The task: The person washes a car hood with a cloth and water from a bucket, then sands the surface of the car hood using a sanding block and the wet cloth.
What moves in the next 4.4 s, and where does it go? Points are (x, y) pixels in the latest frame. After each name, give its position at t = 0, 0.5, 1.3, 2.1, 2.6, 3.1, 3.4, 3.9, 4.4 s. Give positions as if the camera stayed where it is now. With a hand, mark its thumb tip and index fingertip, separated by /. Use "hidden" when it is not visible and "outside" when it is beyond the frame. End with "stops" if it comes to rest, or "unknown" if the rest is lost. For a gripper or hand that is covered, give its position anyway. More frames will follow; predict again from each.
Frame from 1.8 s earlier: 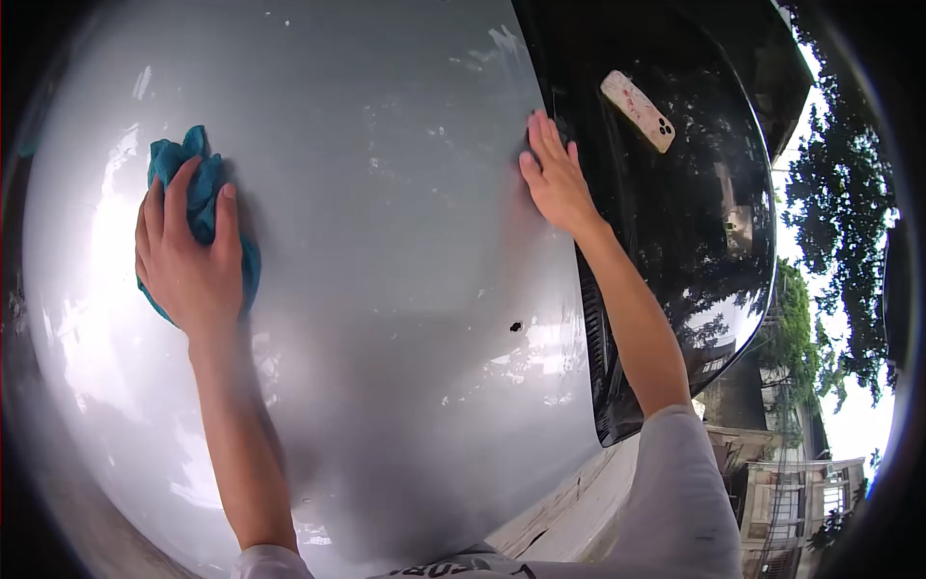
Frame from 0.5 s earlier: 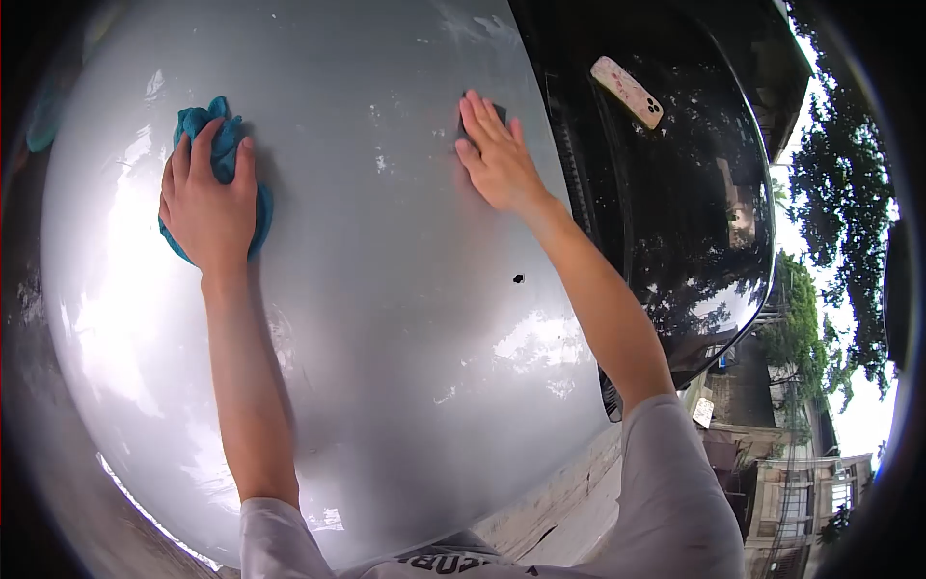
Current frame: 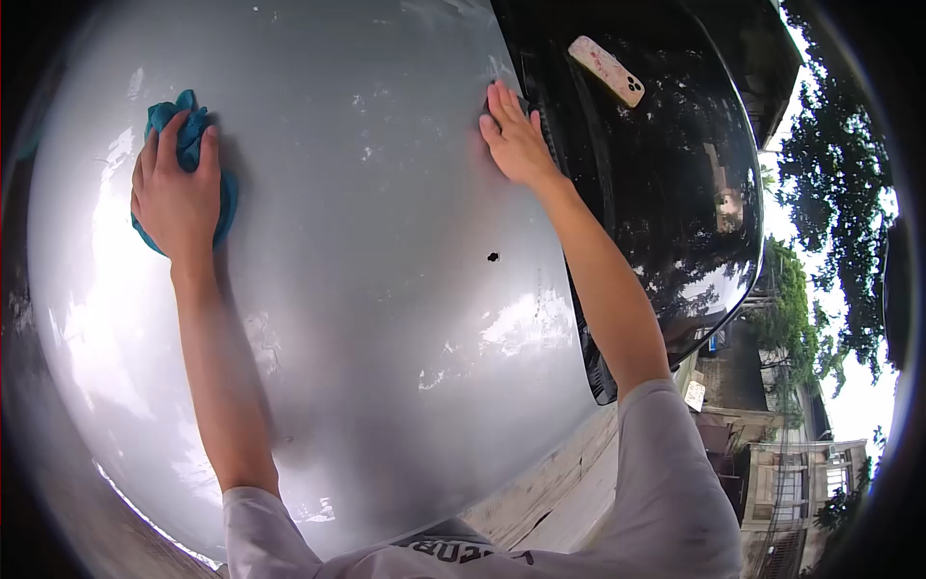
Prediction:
teal cloth: (185, 169) (187, 172) (186, 169) (179, 146) (178, 144) (179, 172) (178, 177) stops
dark gray sanding block: (505, 111) (526, 123) (543, 306) (479, 2) (479, 3) (521, 135) (493, 140) (463, 99) hidden
left hand: (207, 129)/(180, 114) (206, 127)/(174, 114) (206, 131)/(175, 115) (198, 139)/(175, 127) (199, 135)/(177, 122) (194, 133)/(168, 125) stops
right hand: (486, 130)/(497, 94) (506, 151)/(518, 114) (521, 338)/(536, 290) (456, 4)/outside (461, 2)/outside (502, 157)/(507, 117) (472, 166)/(481, 119) (438, 119)/(450, 77) unknown

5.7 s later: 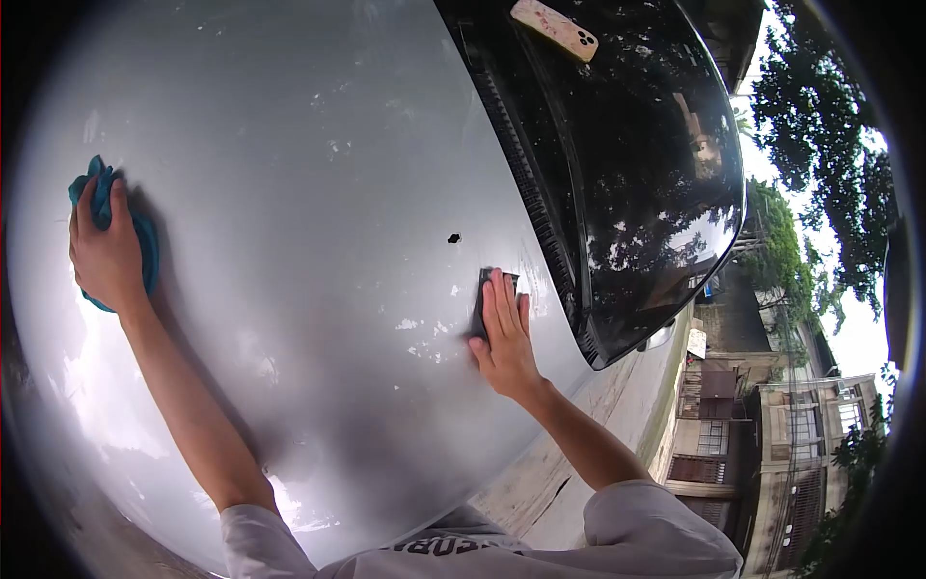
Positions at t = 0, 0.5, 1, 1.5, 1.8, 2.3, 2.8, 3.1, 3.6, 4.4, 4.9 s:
dark gray sanding block: (496, 301) (513, 303) (501, 219) (414, 33) (414, 33) (414, 33) (482, 173) (419, 23) (424, 6) (425, 5) (439, 36)
right hand: (472, 334)/(490, 283) (491, 334)/(504, 283) (483, 252)/(487, 202) (447, 26)/(452, 15) (668, 156)/(595, 101) (474, 78)/(474, 36) (449, 234)/(467, 166) (394, 34)/(408, 10) (398, 15)/outside (384, 16)/outside (403, 56)/(435, 26)

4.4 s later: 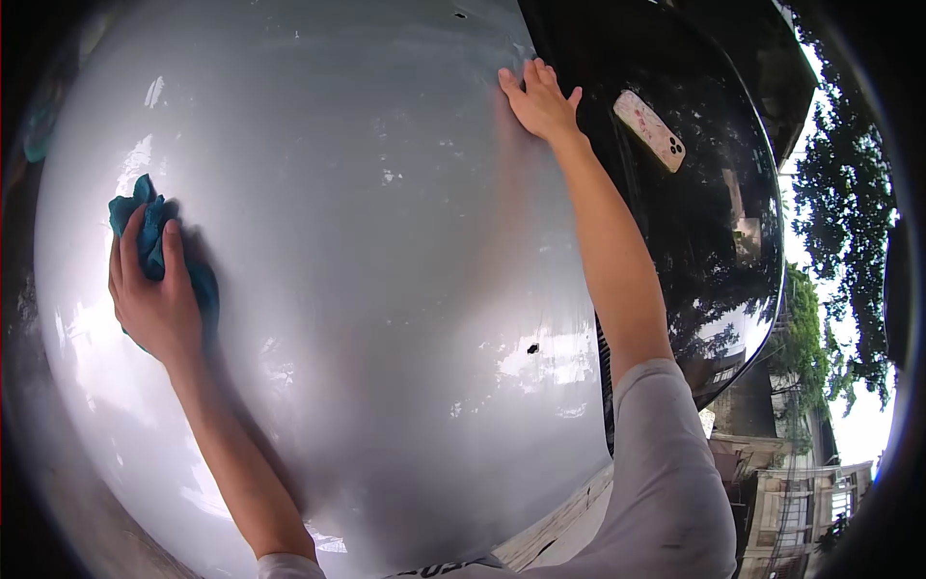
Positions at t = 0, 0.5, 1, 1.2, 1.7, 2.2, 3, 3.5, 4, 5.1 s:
teal cloth: (161, 258) (159, 254) (159, 255) (159, 256) (157, 259) (157, 267) (92, 324) (156, 547) (172, 556) (270, 576)
dark gray sanding block: (538, 80) (551, 123) (549, 187) (536, 72) (530, 58) (531, 84) (514, 490) (527, 501) (507, 518) (577, 479)
left hand: (165, 225)/(138, 209) (165, 220)/(138, 206) (166, 221)/(138, 210) (167, 221)/(139, 210) (160, 226)/(134, 213) (162, 225)/(135, 214) (93, 290)/(68, 260) (170, 546)/(137, 528) (180, 551)/(146, 536) (283, 568)/(249, 561)
right hand: (497, 83)/(531, 64) (514, 140)/(546, 108) (515, 202)/(543, 156) (506, 73)/(529, 54) (489, 52)/(520, 40) (486, 89)/(517, 62) (465, 527)/(497, 481) (477, 528)/(517, 489) (462, 542)/(493, 510) (535, 505)/(573, 469)

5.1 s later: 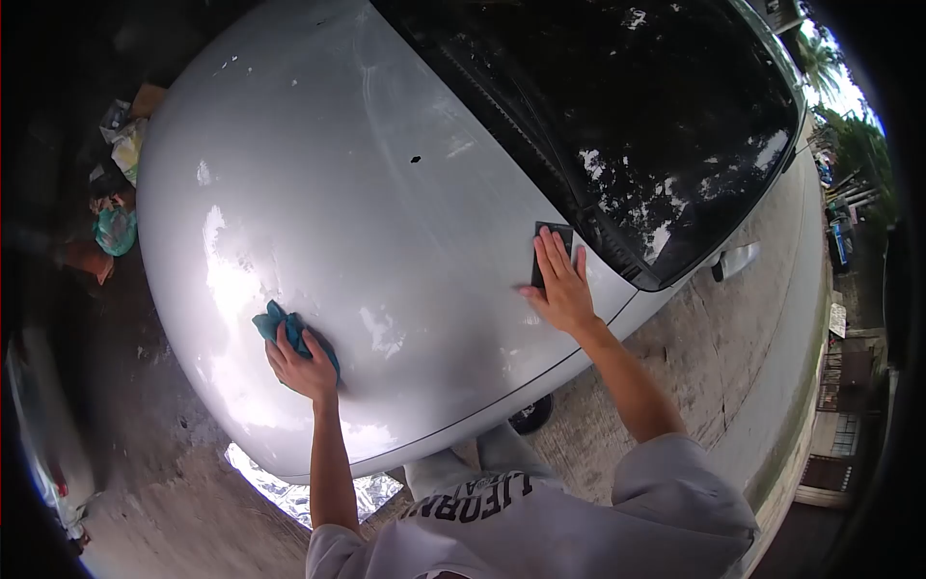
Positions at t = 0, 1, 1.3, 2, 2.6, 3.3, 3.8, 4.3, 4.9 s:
teal cloth: (294, 340) (360, 375) (476, 243) (535, 438) (504, 412) (555, 303) (339, 68) (398, 62) (269, 154)
dark gray sanding block: (551, 252) (470, 382) (585, 430) (532, 494) (503, 533) (621, 349) (588, 283) stops
left hand: (303, 331)/(281, 323) (364, 350)/(336, 350) (498, 215)/(479, 210) (548, 430)/(538, 421) (508, 416)/(509, 400) (572, 322)/(579, 284) (361, 49)/(338, 38) (413, 51)/(407, 34) (276, 138)/(260, 128)
right hand: (523, 290)/(539, 240) (460, 405)/(457, 397) (587, 429)/(580, 427) (533, 498)/(543, 485) (503, 536)/(511, 529) (621, 355)/(635, 341) (595, 289)/(605, 274) (587, 296)/(599, 282) (595, 293)/(601, 279)

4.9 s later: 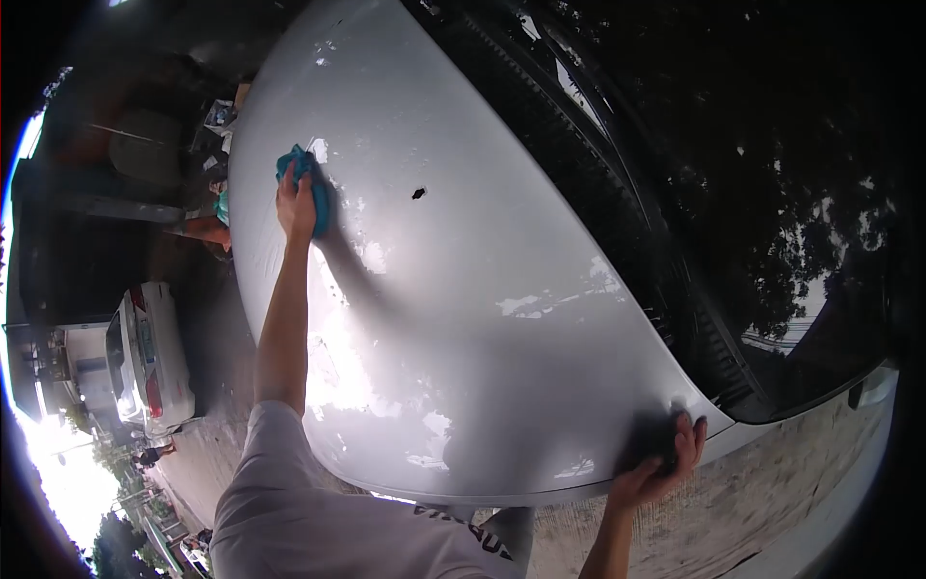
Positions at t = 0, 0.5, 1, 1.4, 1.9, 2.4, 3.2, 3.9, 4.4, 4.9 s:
teal cloth: (304, 190) (343, 288) (348, 418) (665, 475) (530, 485) (476, 481) (618, 480) (628, 485) (600, 475) (365, 497)
dark gray sanding block: (663, 439) (663, 462) (669, 482) (632, 532) outside (590, 534) (634, 459) (621, 470) (603, 483) (574, 549)
black bucket: (608, 460) (608, 460) (608, 460) (608, 460) (608, 460) (608, 460) (610, 460) (606, 456) (598, 478) (541, 544)
left hand: (304, 173)/(293, 161) (352, 284)/(339, 257) (352, 401)/(336, 396) (703, 474)/(696, 469) (556, 481)/(537, 459) (489, 486)/(478, 458) (623, 489)/(630, 458) (633, 489)/(642, 465) (630, 489)/(645, 476) (382, 506)/(378, 500)
right hand: (660, 455)/(683, 431) (672, 470)/(693, 443) (681, 489)/(695, 464) (638, 540)/(643, 530) outside (592, 536)/(597, 529) (644, 460)/(647, 455) (623, 472)/(625, 470) (614, 481)/(603, 484) (577, 546)/(564, 552)

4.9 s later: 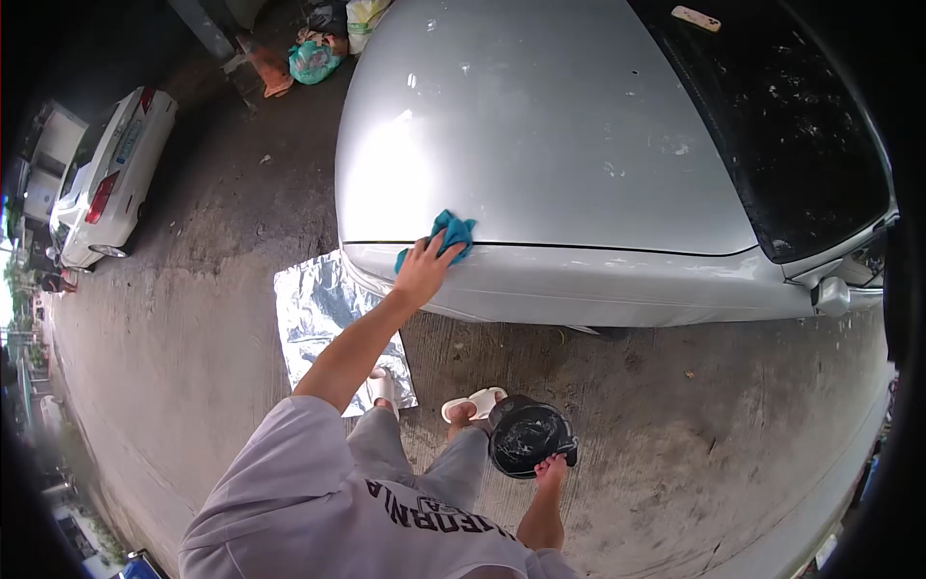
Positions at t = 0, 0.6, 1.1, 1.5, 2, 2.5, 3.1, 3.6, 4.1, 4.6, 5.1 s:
teal cloth: (441, 242) (142, 244) (156, 111) (165, 96) (256, 17) outside (277, 9) outside outside outside outside
dark gray sanding block: (564, 453) (470, 479) (414, 436) (349, 369) hidden hidden hidden outside outside hidden hidden
black bucket: (531, 439) (429, 457) (389, 392) (335, 326) (289, 228) (302, 152) (340, 50) outside outside outside (584, 8)
left hand: (448, 267)/(462, 244) (144, 222)/(142, 207) (158, 90)/(157, 81) (171, 76)/(171, 72) (263, 6)/(265, 1) outside (286, 4)/(286, 3) outside outside outside outside
right hand: (566, 450)/(553, 455) (461, 480)/(459, 480) (417, 438)/(401, 433) (346, 368)/(337, 364) (283, 258)/(278, 253) (286, 168)/(283, 163) (329, 46)/(330, 54) outside outside outside (590, 2)/(584, 9)

